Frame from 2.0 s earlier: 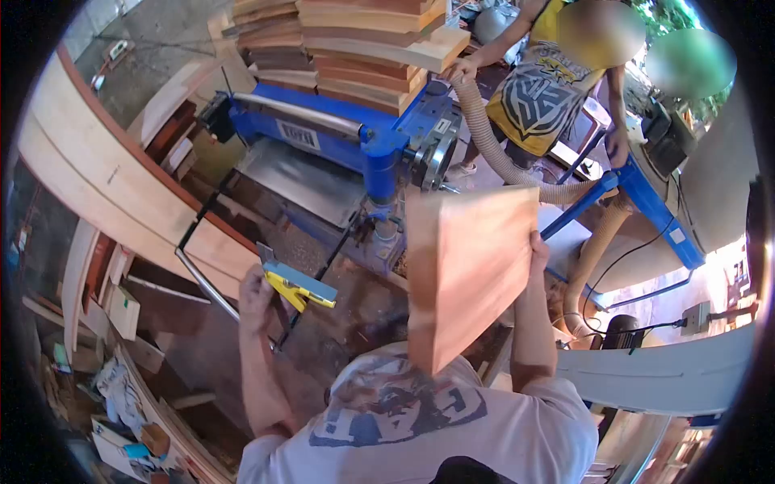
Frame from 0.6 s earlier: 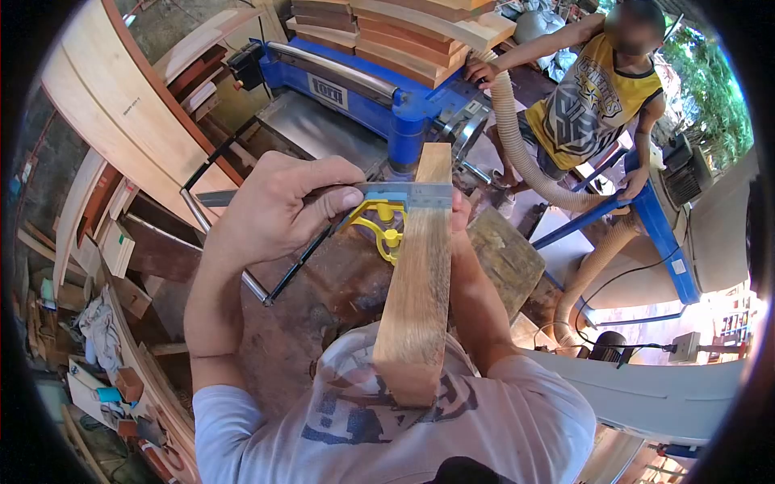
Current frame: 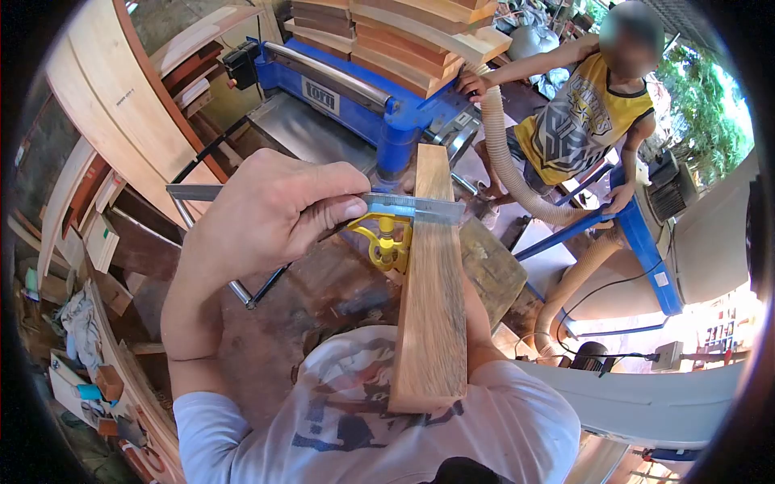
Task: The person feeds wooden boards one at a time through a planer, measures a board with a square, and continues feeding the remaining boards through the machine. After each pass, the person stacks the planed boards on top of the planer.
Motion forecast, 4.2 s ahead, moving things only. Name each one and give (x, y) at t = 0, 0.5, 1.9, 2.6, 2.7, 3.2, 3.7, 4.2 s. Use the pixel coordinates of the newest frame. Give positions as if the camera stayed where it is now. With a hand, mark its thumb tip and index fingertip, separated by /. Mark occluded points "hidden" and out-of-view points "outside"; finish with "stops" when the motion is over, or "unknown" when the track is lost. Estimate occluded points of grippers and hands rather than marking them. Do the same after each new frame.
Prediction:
yellow combination square with steel rule: (381, 215) (366, 209) (337, 192) (352, 217) (350, 216) (181, 355) (145, 364) (137, 334)
thick pinkish wooden board: (431, 278) (399, 263) (363, 244) (381, 259) (384, 258) (332, 249) (295, 241) (448, 302)
left hand: (356, 211)/(358, 193) (342, 199)/(344, 184) (323, 190)/(324, 171) (321, 228)/(322, 206) (319, 228)/(317, 201) (174, 358)/(184, 354) (144, 369)/(154, 378) (144, 339)/(150, 350)
right hand: (437, 197)/(401, 169) (457, 189)/(418, 155) (463, 160)/(413, 129) (466, 163)/(415, 126) (463, 157)/(416, 125) (369, 250)/(351, 236) (316, 287)/(322, 274) (440, 313)/(441, 312)

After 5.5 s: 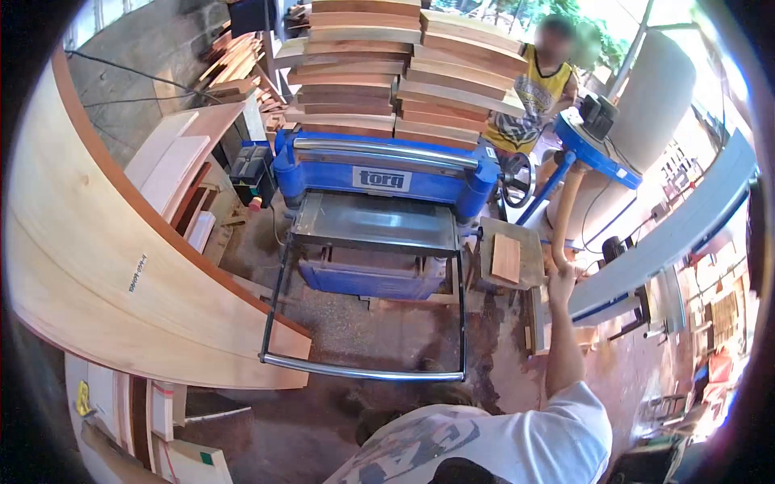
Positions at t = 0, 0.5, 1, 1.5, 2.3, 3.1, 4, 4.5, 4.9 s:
pale yellow wooden board: (472, 29) (472, 29) (459, 31) (447, 30) (507, 106) (415, 255) (419, 228) (421, 214) (425, 205)
left hand: (88, 382)/(93, 382) outside (416, 456)/(407, 470) (475, 266)/(460, 262) (508, 131)/(491, 119) (404, 296)/(387, 283) (398, 259)/(388, 236) (405, 239)/(400, 222) (404, 254)/(400, 240)
right hand: (555, 264)/(555, 268) (504, 74)/(516, 54) (493, 26)/(497, 35) (480, 29)/(484, 28) (547, 134)/(537, 114) (427, 297)/(439, 266) (424, 269)/(445, 250) (438, 242)/(439, 229) (445, 175)/(451, 168)

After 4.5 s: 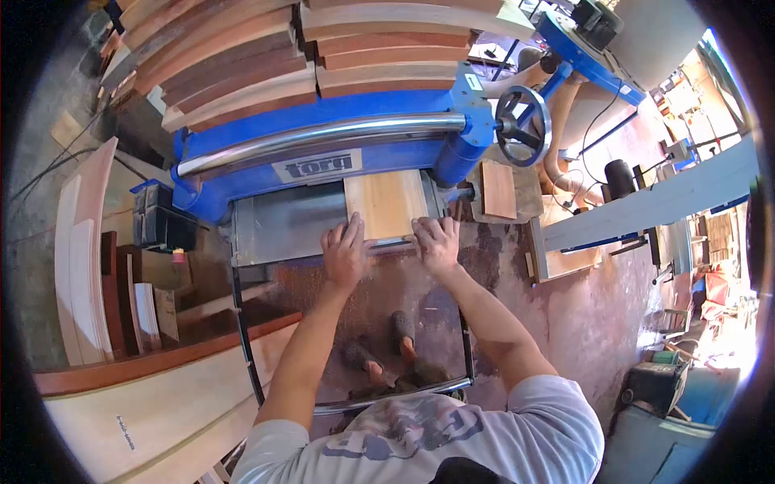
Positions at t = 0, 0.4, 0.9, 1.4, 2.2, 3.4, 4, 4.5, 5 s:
pale yellow wooden board: (386, 204) (458, 391) stops
light tan wooden board: outside outside outside (386, 284) (300, 241) (277, 220) (277, 220) hidden hidden
reddish streaked wooden board: outside outside outside outside outside outside outside outside (368, 276)
left hand: (372, 243)/(359, 223) (374, 280)/(365, 261) (336, 359)/(326, 350) (382, 365)/(347, 315) (314, 289)/(300, 266) (322, 291)/(288, 268) unknown
right hand: (418, 239)/(416, 221) (414, 176)/(423, 159) outside (404, 387)/(412, 341) (321, 274)/(320, 282) outside unknown

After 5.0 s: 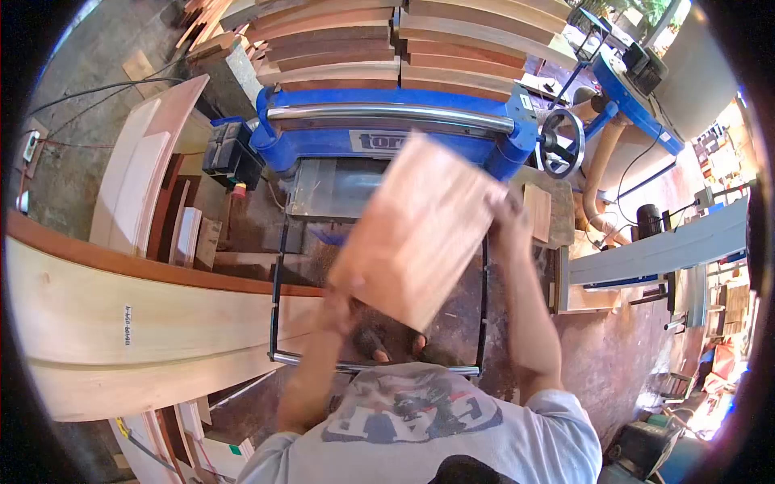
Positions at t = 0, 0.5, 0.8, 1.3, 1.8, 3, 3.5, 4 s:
reddish streaked wooden board: (415, 230) (438, 247) (434, 211) (431, 190) (430, 182) (419, 171) hidden hidden
orange-tan wooden board: hidden hidden hidden hidden hidden (350, 70) (366, 251) (374, 205)
left hand: (358, 277)/(359, 259) (412, 281)/(422, 279) (408, 255)/(388, 250) (410, 222)/(403, 203) (410, 211)/(402, 190) (264, 94)/(279, 93) (348, 292)/(338, 286) (354, 254)/(333, 227)
right hand: (486, 200)/(498, 184) (451, 287)/(472, 261) (449, 266)/(465, 237) (455, 225)/(458, 208) (453, 209)/(456, 195) (431, 21)/(485, 17) (376, 281)/(391, 262) (404, 254)/(407, 224)

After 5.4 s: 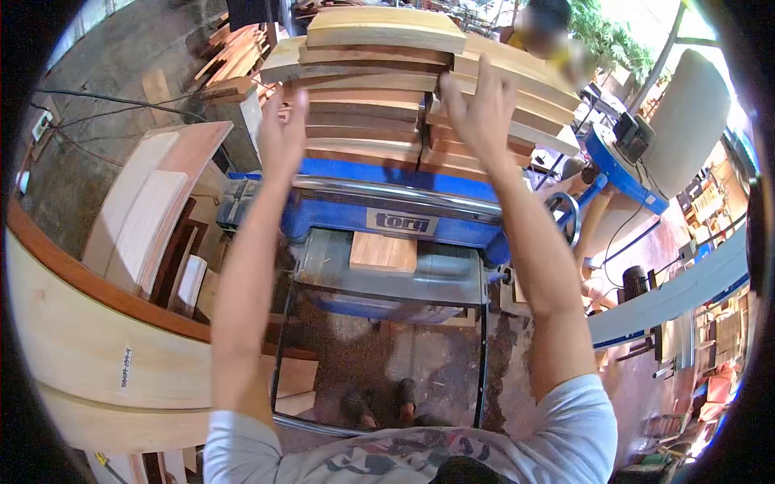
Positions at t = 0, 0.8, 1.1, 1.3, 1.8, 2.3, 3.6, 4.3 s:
golden yellow wooden board: (385, 28) (408, 292) (421, 322) (430, 301) (436, 279) (438, 269) (458, 253) hidden
honey-brown wooden board: (521, 68) hidden hidden hidden hidden hidden (511, 70) (525, 216)
left hand: (303, 94)/(285, 90) (363, 332)/(340, 312) (390, 352)/(370, 337) (399, 352)/(383, 329) (407, 318)/(405, 297) (409, 304)/(409, 289) (449, 142)/(411, 108) (475, 215)/(458, 205)
right hand: (446, 81)/(478, 58) (449, 304)/(462, 287) (432, 344)/(431, 335) (445, 321)/(455, 305) (443, 322)/(455, 294) (449, 306)/(455, 291) (578, 95)/(583, 102) (595, 217)/(586, 210)

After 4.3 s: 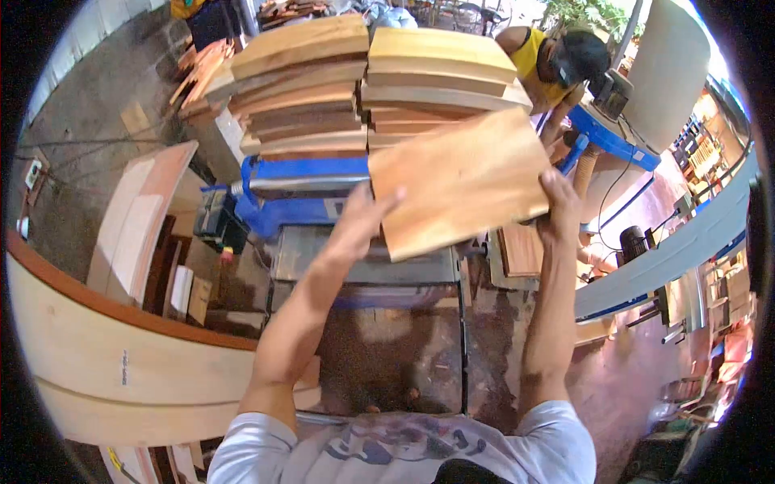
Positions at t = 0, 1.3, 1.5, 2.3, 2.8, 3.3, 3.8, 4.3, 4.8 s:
honey-brown wooden board: (460, 181) (348, 259) (349, 255) (333, 236) (333, 236) (333, 236) hidden hidden hidden
knotty yellow-brown wooden board: (300, 46) (300, 46) (300, 46) (300, 46) (296, 77) (355, 296) (403, 272) (402, 260) (402, 251)
left hand: (399, 189)/(392, 182) (326, 293)/(320, 279) (326, 285)/(321, 273) (262, 162)/(243, 153) (213, 96)/(221, 97) (343, 339)/(336, 325) (379, 329)/(359, 303) (378, 301)/(373, 282) (378, 286)/(374, 269)
right hand: (546, 173)/(539, 167) (379, 299)/(374, 280) (378, 291)/(375, 272) (364, 167)/(376, 138) (353, 52)/(387, 44) (370, 335)/(390, 304) (415, 311)/(433, 282) (420, 305)/(432, 280) (422, 286)/(429, 267)

